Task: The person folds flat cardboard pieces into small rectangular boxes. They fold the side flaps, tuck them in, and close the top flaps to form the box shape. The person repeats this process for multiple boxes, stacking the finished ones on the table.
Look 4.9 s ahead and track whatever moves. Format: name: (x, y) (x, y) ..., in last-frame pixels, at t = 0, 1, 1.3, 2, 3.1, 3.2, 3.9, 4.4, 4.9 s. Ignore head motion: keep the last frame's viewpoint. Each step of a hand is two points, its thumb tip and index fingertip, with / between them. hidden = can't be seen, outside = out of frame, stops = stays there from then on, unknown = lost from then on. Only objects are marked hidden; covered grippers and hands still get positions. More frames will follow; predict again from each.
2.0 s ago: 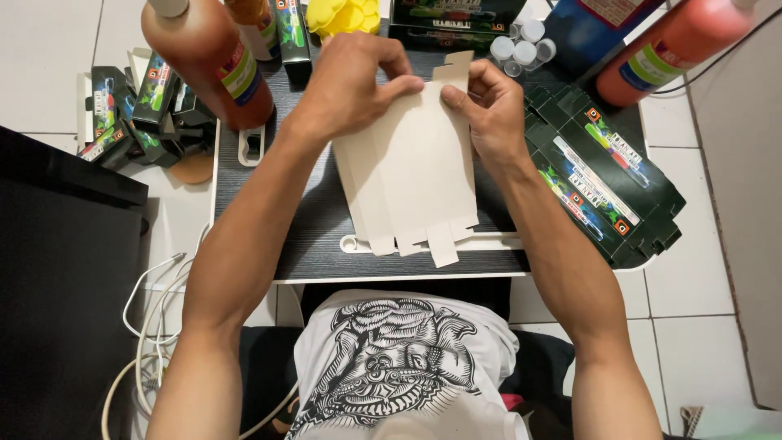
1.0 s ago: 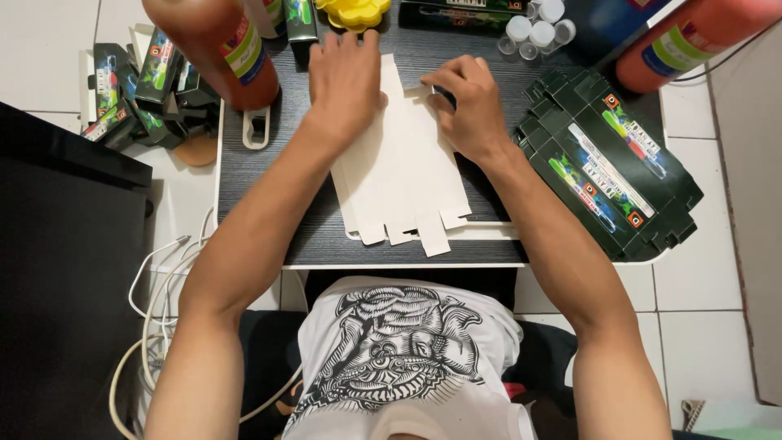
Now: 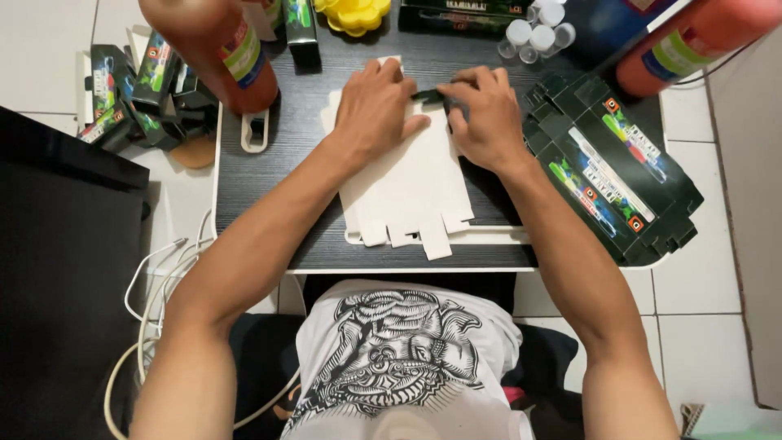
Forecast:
flat cardboard box blank, white inside: (401, 165) (399, 162) (397, 164) (408, 160) (412, 163) (412, 163) (413, 169) (412, 172) (439, 107)
left hand: (429, 120)/(408, 92) (427, 82)/(418, 72) (431, 81)/(421, 84) (399, 63)/(397, 16) (434, 78)/(423, 59) (432, 78)/(418, 75) (430, 82)/(423, 80) (430, 80)/(427, 83) (383, 8)/outside
right hand: (455, 108)/(440, 86) (436, 91)/(448, 68) (443, 78)/(446, 76) (450, 72)/(456, 75) (432, 84)/(436, 86) (430, 85)/(433, 84) (427, 90)/(431, 89) (428, 87)/(434, 89) (539, 35)/(539, 46)

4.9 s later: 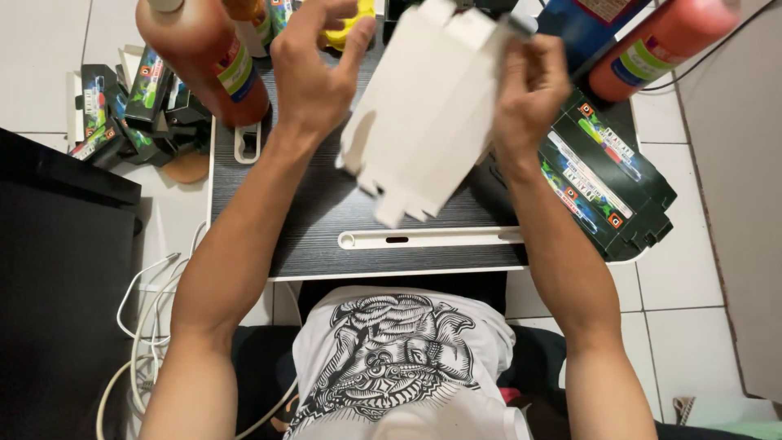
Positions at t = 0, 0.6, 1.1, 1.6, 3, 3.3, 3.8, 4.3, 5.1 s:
flat cardboard box blank, white inside: (424, 112) (447, 48) (410, 143) (391, 150) (383, 164) (395, 164) (401, 171) (404, 172) (408, 164)
left hand: (367, 20)/(357, 12) (350, 21)/(356, 26) (377, 67)/(371, 65) (380, 62)/(381, 39) (408, 80)/(406, 76) (415, 83)/(415, 70) (420, 87)/(419, 83) (420, 90)/(421, 70) (422, 85)/(419, 81)
right hand: (514, 42)/(515, 53) (668, 65)/(564, 23) (471, 68)/(441, 69) (414, 120)/(418, 92) (419, 118)/(422, 107) (422, 105)/(426, 86) (423, 93)/(422, 87) (421, 87)/(422, 88) (430, 99)/(445, 84)

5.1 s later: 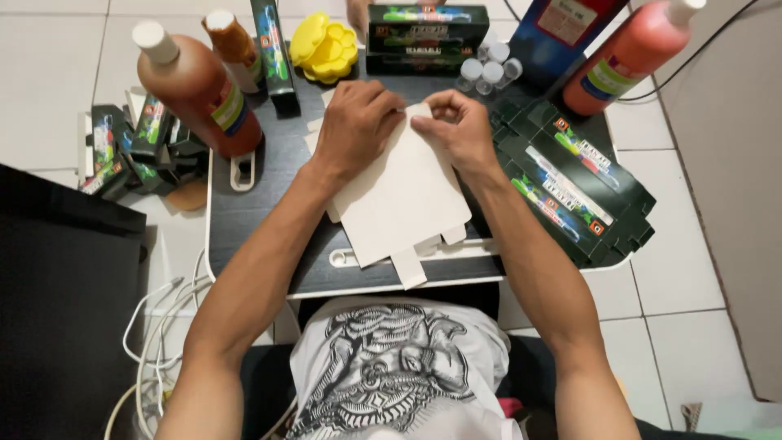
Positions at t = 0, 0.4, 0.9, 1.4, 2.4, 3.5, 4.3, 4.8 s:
flat cardboard box blank, white inside: (395, 183) (394, 184) (392, 188) (395, 177) (410, 191) (409, 180) (408, 161) (408, 164)
left hand: (401, 110)/(398, 108) (405, 112)/(395, 107) (406, 122)/(399, 97) (408, 117)/(383, 99) (404, 127)/(409, 94) (404, 125)/(390, 113) (384, 101)/(378, 67) (388, 103)/(388, 54)
right hand: (412, 122)/(425, 108) (412, 112)/(427, 104) (409, 118)/(416, 113) (430, 98)/(432, 98) (410, 120)/(418, 122) (428, 114)/(431, 100) (436, 92)/(438, 81) (442, 88)/(447, 97)

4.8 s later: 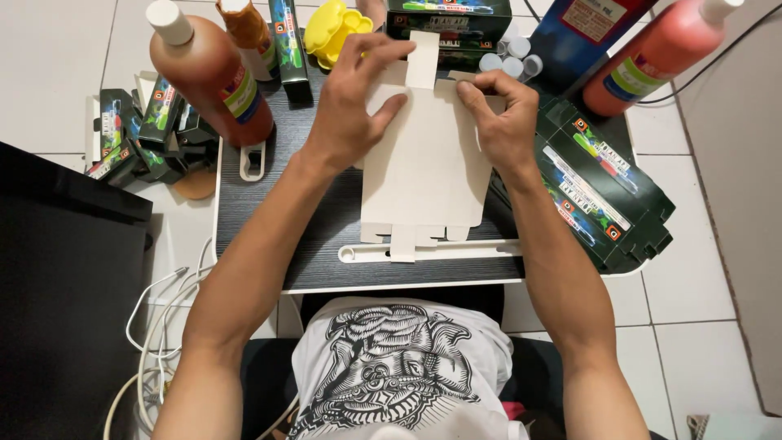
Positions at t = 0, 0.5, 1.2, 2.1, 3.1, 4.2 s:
flat cardboard box blank, white inside: (423, 159) (420, 169) (425, 162) (422, 164) (423, 175) (412, 171)
left hand: (405, 95)/(409, 43) (417, 109)/(405, 99) (399, 91)/(389, 64) (394, 73)/(375, 78) (404, 114)/(396, 94) (402, 84)/(399, 56)
right hand: (462, 83)/(466, 92) (457, 92)/(458, 98) (442, 107)/(454, 63) (440, 112)/(455, 89) (432, 120)/(450, 104) (427, 118)/(448, 117)

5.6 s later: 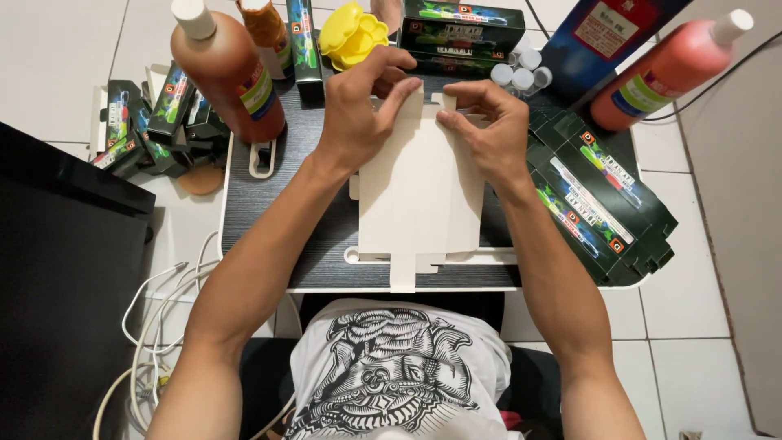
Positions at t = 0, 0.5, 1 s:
left hand: (419, 81)/(411, 67) (422, 98)/(412, 98) (413, 85)/(411, 49)

